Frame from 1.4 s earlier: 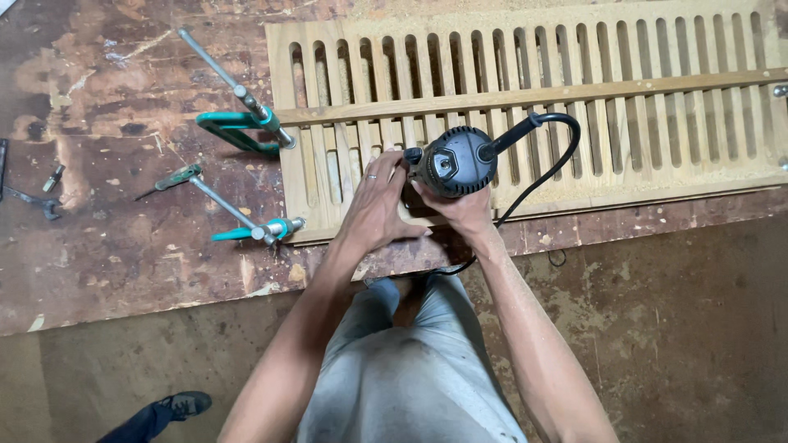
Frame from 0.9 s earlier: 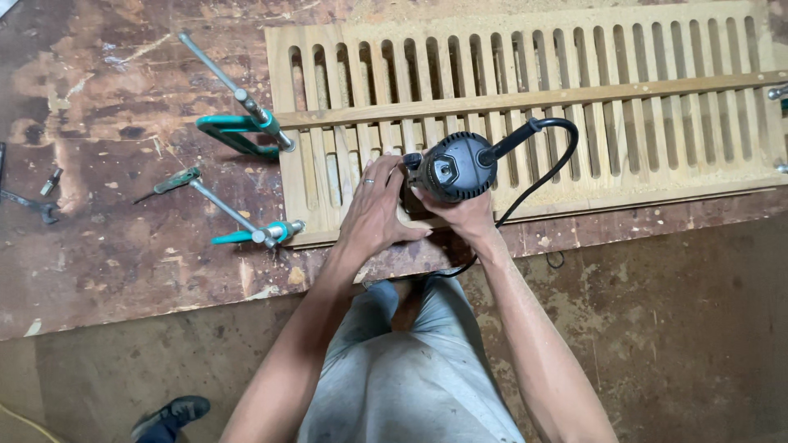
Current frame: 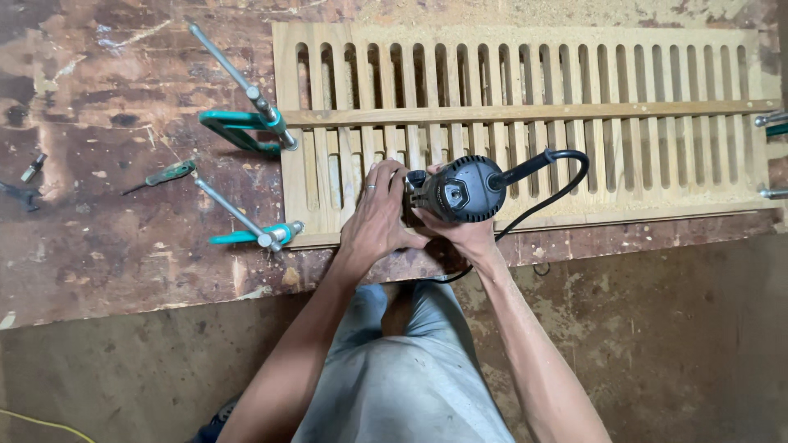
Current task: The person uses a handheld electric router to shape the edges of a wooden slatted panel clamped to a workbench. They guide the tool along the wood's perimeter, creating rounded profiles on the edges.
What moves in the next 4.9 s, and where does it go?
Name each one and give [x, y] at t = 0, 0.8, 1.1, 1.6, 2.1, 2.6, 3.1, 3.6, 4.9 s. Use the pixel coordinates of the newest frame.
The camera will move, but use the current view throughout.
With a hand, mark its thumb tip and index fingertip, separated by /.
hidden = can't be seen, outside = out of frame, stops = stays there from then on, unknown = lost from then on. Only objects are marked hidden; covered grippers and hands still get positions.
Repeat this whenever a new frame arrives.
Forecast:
black corded handheld router: [459, 192] [459, 177] [459, 159] [455, 128] [458, 127] [461, 163] [461, 184] [458, 196] [460, 156]
left hand: [421, 241]/[409, 175] [425, 243]/[405, 166] [426, 244]/[402, 167] [426, 243]/[402, 169] [431, 239]/[411, 165] [420, 249]/[410, 196] [408, 244]/[407, 200] [408, 221]/[399, 189] [410, 198]/[408, 184]
right hand: [410, 216]/[429, 179] [407, 197]/[430, 160] [408, 177]/[430, 141] [399, 150]/[423, 117] [412, 147]/[443, 102] [412, 176]/[431, 152] [415, 197]/[436, 168] [413, 204]/[430, 177] [416, 169]/[430, 145]

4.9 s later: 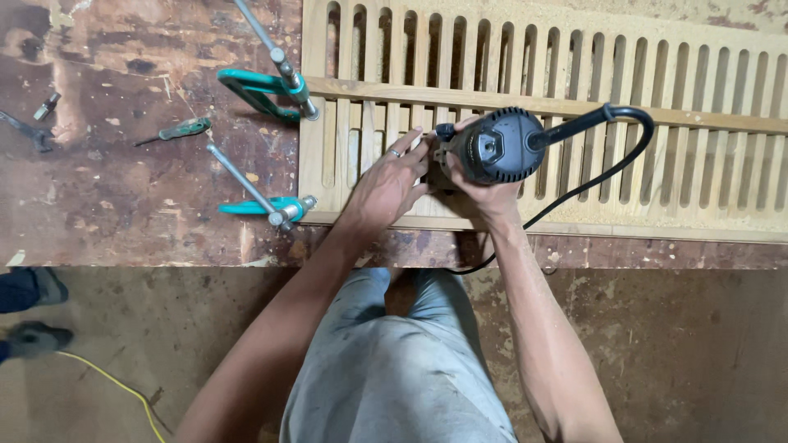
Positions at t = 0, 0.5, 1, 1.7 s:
black corded handheld router: [490, 149] [491, 154] [487, 114] [480, 121]
left hand: [430, 187]/[429, 172] [434, 202]/[432, 175] [447, 186]/[434, 162] [462, 175]/[448, 161]
right hand: [441, 157]/[460, 133] [434, 171]/[459, 145] [455, 116]/[469, 102] [469, 84]/[475, 81]

